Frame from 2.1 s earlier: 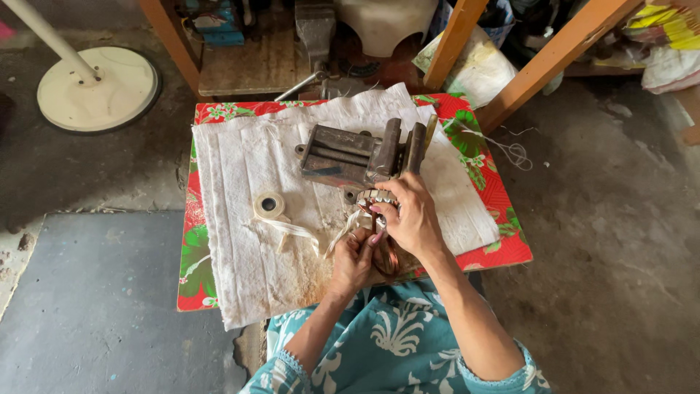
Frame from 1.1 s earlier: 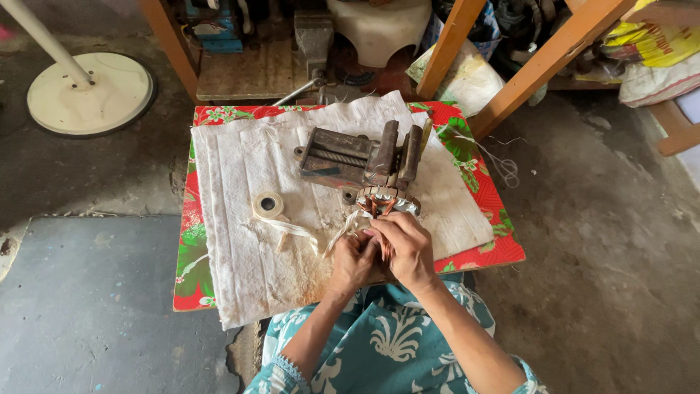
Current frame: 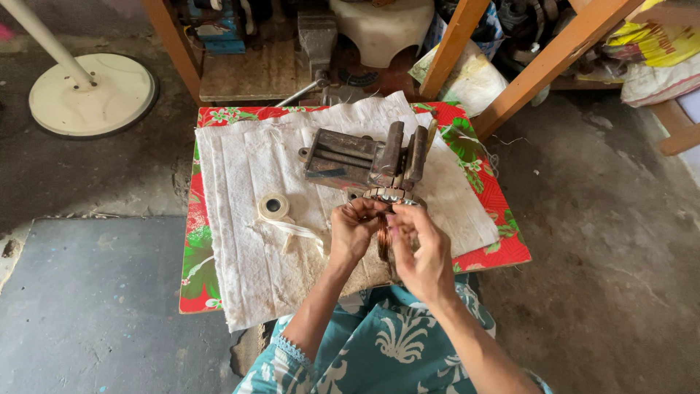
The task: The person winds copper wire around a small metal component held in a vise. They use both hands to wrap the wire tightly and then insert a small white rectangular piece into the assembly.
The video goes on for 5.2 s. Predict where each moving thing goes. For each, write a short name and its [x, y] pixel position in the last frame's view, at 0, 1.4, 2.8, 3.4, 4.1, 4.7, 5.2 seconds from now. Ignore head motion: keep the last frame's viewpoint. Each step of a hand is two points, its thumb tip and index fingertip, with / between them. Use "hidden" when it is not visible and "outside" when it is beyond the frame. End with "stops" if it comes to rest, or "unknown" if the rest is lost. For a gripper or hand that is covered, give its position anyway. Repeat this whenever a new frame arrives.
copper wire coil: [386, 234] [407, 206] [398, 201] stops
left hand: [380, 221]/[383, 209] [380, 204]/[374, 202] [381, 208]/[374, 201] [374, 204]/[376, 201] stops
right hand: [393, 224]/[394, 203] [408, 183]/[412, 178] [385, 179]/[384, 179] [379, 181]/[379, 180] [383, 184]/[382, 180] [382, 183]/[380, 179] [381, 182]/[376, 182]

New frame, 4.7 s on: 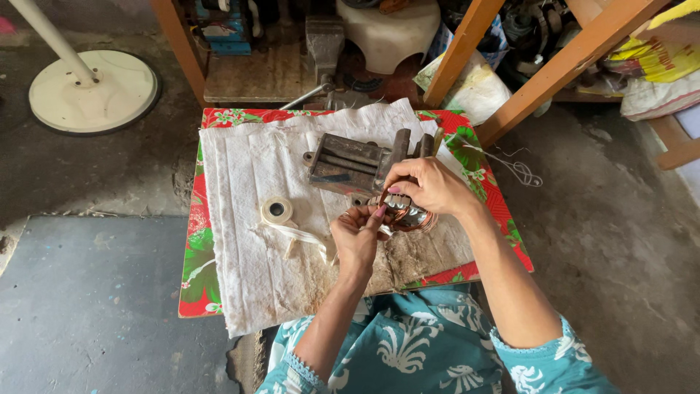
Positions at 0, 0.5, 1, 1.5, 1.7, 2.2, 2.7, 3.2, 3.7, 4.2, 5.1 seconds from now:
right hand: [392, 189]/[389, 185] [390, 188]/[385, 187] [389, 191]/[386, 188] [392, 192]/[390, 188] [393, 191]/[392, 186] [399, 203]/[381, 187] [382, 198]/[383, 191] [388, 192]/[386, 189] [385, 190]/[387, 188] [382, 190]/[380, 188] [393, 189]/[388, 188]

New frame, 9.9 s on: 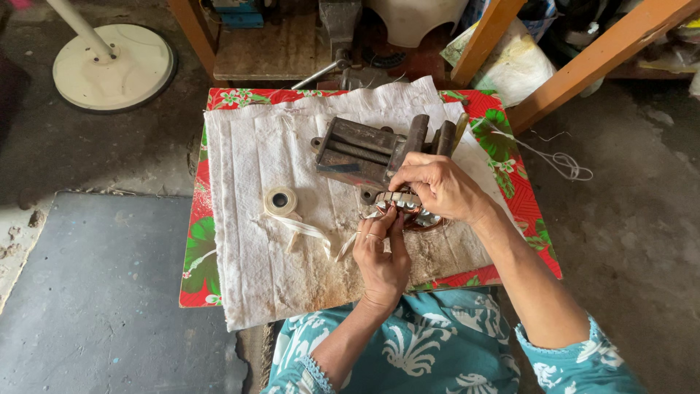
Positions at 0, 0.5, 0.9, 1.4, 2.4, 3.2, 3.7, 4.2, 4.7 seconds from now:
left hand: [397, 220]/[395, 211] [394, 218]/[394, 210] [394, 220]/[393, 212] [397, 230]/[393, 202] [392, 220]/[388, 206] [399, 218]/[394, 189] [401, 215]/[396, 186] [403, 220]/[414, 181] [401, 217]/[413, 183]
right hand: [413, 184]/[393, 186] [415, 181]/[398, 186] [417, 182]/[405, 190] [417, 183]/[407, 188] [425, 179]/[419, 185] [425, 178]/[421, 185] [431, 171]/[422, 177] [439, 181]/[436, 163] [431, 189]/[437, 172]

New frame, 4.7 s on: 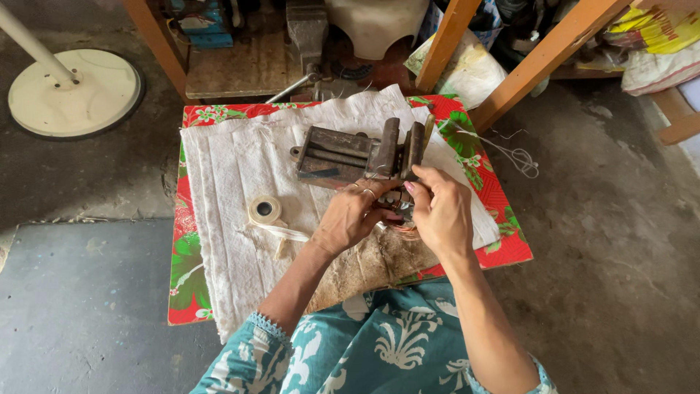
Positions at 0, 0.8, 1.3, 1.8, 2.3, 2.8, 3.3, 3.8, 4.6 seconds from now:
right hand: [412, 184]/[416, 168] [394, 227]/[421, 203] [420, 232]/[415, 221] [397, 204]/[410, 189] [403, 196]/[411, 187] [408, 202]/[413, 193] [400, 201]/[410, 199] [394, 205]/[404, 205] [393, 212]/[406, 214]

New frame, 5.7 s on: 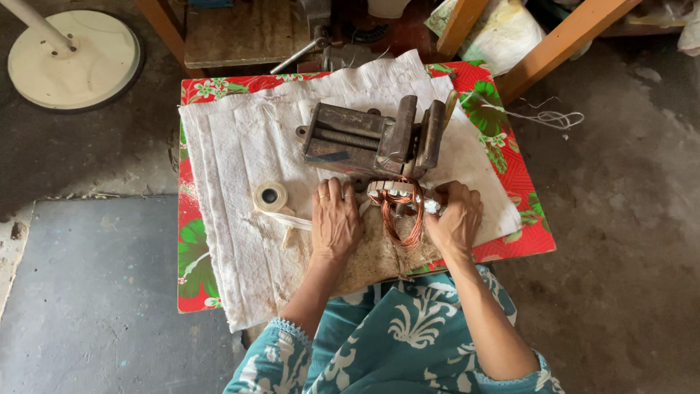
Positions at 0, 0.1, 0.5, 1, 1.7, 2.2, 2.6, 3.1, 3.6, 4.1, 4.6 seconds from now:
right hand: [429, 208]/[445, 193] [430, 211]/[444, 195] [423, 204]/[442, 196] [424, 203]/[439, 199] [431, 202]/[439, 201] [431, 203]/[438, 203] [433, 205]/[439, 203] [446, 208]/[445, 197] [454, 197]/[444, 167] [410, 206]/[420, 156] [403, 201]/[412, 160]

